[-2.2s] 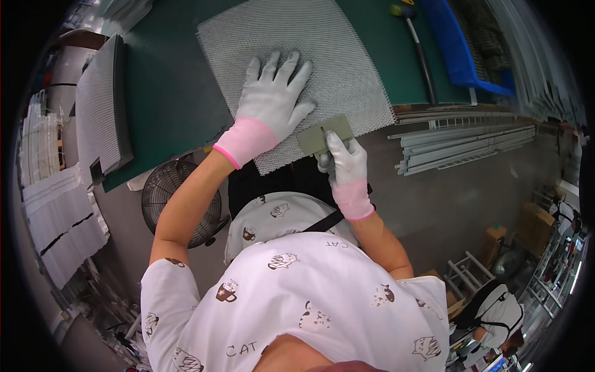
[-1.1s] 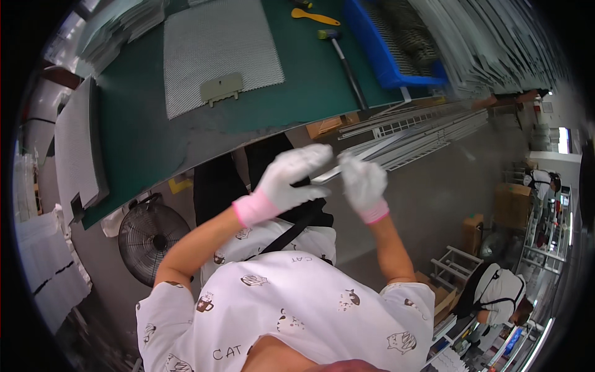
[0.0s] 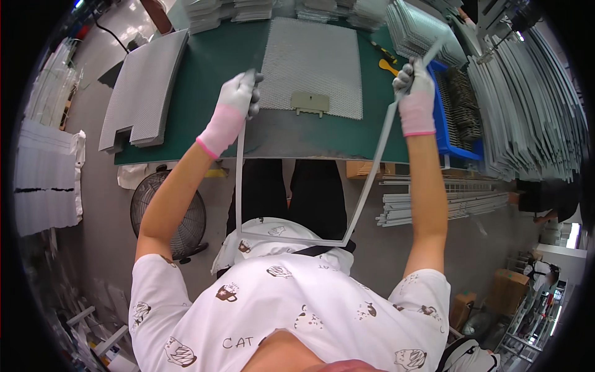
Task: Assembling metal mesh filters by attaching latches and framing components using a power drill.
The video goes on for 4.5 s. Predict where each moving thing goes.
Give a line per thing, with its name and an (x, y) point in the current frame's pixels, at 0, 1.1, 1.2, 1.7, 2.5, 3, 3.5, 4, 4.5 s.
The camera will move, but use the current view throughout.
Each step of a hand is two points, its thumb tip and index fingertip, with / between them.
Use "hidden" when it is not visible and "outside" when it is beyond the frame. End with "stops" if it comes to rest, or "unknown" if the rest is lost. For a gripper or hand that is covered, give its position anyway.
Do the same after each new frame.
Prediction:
silver metal mesh sheet: (312, 65) (319, 73) (319, 73) (316, 74) (312, 68) (309, 73) (300, 74) (307, 73) (308, 75)
olive-gray plastic latch: (310, 102) (322, 111) (322, 111) (319, 113) (310, 113) (309, 112) (304, 114) (310, 113) (310, 116)
bendable aluminum frame strip: (292, 240) (300, 251) (300, 251) (301, 252) (302, 251) (304, 250) stops
left hand: (254, 71)/(263, 80) (254, 101)/(260, 109) (253, 101)/(259, 111) (249, 103)/(256, 112) (251, 113)/(253, 116) (255, 108)/(254, 116) (254, 109)/(253, 115) (244, 107)/(253, 111) (258, 122)/(244, 103)
right hand: (418, 58)/(409, 60) (370, 122)/(376, 116) (369, 122)/(375, 116) (366, 123)/(373, 118) (362, 122)/(370, 116) (366, 116)/(367, 116) (361, 110)/(359, 112) (364, 114)/(359, 111) (363, 115)/(356, 104)

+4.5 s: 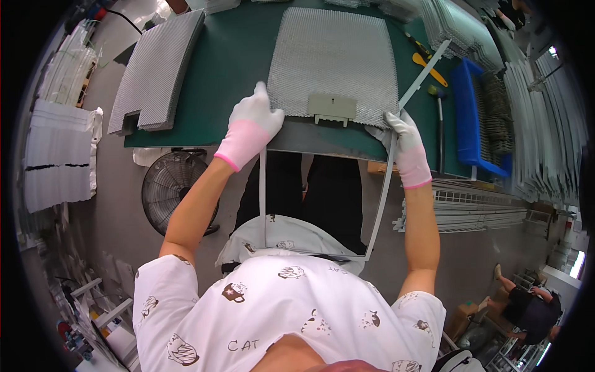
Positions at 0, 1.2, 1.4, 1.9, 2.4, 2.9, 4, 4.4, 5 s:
silver metal mesh sheet: (333, 61) (333, 67) (337, 71) (315, 61) outside outside outside (373, 10) (366, 57)
olive-gray plastic latch: (332, 107) (330, 115) (335, 121) (308, 123) outside (374, 21) (357, 59) (355, 69) (351, 84)
bendable aluminum frame strip: (314, 255) (314, 255) (316, 257) (329, 249) (354, 112) (356, 105) (338, 104) (347, 109) (338, 110)
left hand: (274, 110)/(261, 89) (271, 96)/(278, 96) (283, 100)/(288, 99) (231, 104)/(239, 90) outside outside (261, 4)/outside outside outside
right hand: (390, 111)/(383, 98) (387, 120)/(382, 114) (392, 126)/(387, 118) (392, 94)/(384, 74) (491, 4)/(486, 2) (485, 34)/(479, 42) (452, 50)/(456, 45) (493, 41)/(490, 32) (488, 69)/(498, 65)

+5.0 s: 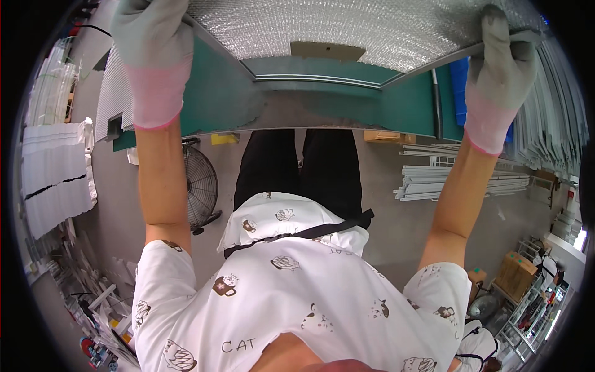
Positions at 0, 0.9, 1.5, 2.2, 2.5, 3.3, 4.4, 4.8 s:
silver metal mesh sheet: (339, 20) (338, 34) (326, 18) (354, 20) (343, 28) (322, 44) (312, 152) (318, 167)
olive-gray plastic latch: (326, 51) (319, 75) (316, 79) (320, 78) (319, 82) hidden (305, 73) (317, 81)
bendable aluminum frame strip: (316, 80) (313, 80) (317, 81) (315, 84) (320, 87) (323, 86) (305, 69) (317, 73)
left hand: outside (242, 37)/(236, 32) (269, 15)/outside (270, 80)/(270, 58) (268, 89)/(266, 65) (271, 89)/(271, 69) (253, 98)/(256, 90) (260, 90)/(267, 86)
right hand: (479, 27)/(489, 24) (419, 59)/(423, 55) (395, 65)/(398, 68) (373, 85)/(376, 85) (367, 92)/(370, 93) (387, 93)/(394, 63) (454, 183)/(465, 172) (422, 218)/(432, 214)

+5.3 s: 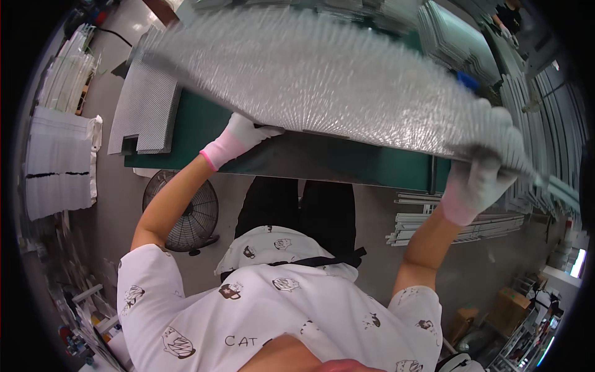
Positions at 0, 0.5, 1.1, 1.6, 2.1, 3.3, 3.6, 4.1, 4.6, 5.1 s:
silver metal mesh sheet: (325, 84) (360, 79) (359, 68) (357, 64) (356, 62) (347, 68) (320, 75) (317, 66) (324, 68) (326, 65)
olive-gray plastic latch: (325, 134) (339, 131) (332, 140) (331, 143) (327, 144) (311, 150) (298, 154) (282, 149) (291, 146) (294, 141)
bendable aluminum frame strip: (325, 136) (337, 135) (329, 143) (327, 149) (326, 152) (307, 158) (294, 161) (280, 158) (286, 153) (288, 148)
left hand: (278, 135)/(279, 113) (214, 46)/(235, 15) (253, 33)/(250, 23) outside outside outside outside outside outside outside
right hand: (476, 183)/(486, 131) (493, 103)/(497, 85) (466, 96)/(488, 82) (488, 57)/(483, 50) (499, 26)/outside (445, 38)/(429, 9) (378, 20)/(394, 4) (380, 14)/(393, 3) outside outside

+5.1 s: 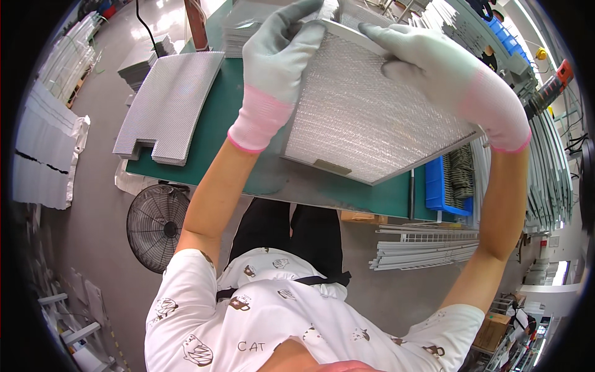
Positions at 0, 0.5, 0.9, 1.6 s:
silver metal mesh sheet: (363, 116) (359, 128) (284, 84) (285, 89)
olive-gray plastic latch: (332, 166) (334, 170) (246, 68) (241, 74)
bendable aluminum frame strip: (327, 171) (331, 175) (273, 43) (273, 43)
mallet with black grip: (412, 189) (412, 189) (412, 189) (453, 109)
left hand: (308, 15)/(312, 11) (334, 62)/(322, 42) (366, 111)/(372, 95) (366, 110)/(363, 87)
right hand: (386, 63)/(364, 39) (384, 75)/(370, 50) (351, 144)/(353, 121) (453, 145)/(453, 133)

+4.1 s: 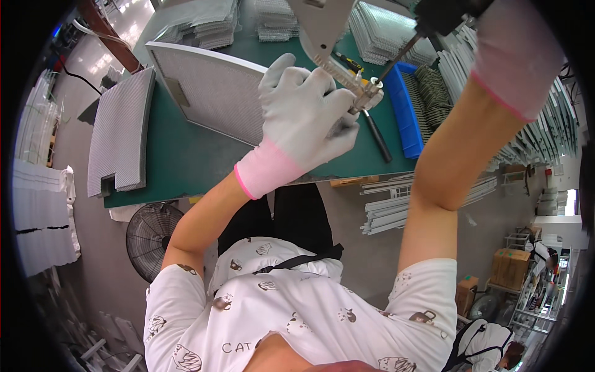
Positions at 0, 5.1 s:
silver metal mesh sheet: (228, 98) (298, 195)
bendable aluminum frame strip: (167, 89) (299, 180)
left hand: (343, 120)/(343, 108) (277, 176)/(275, 166)

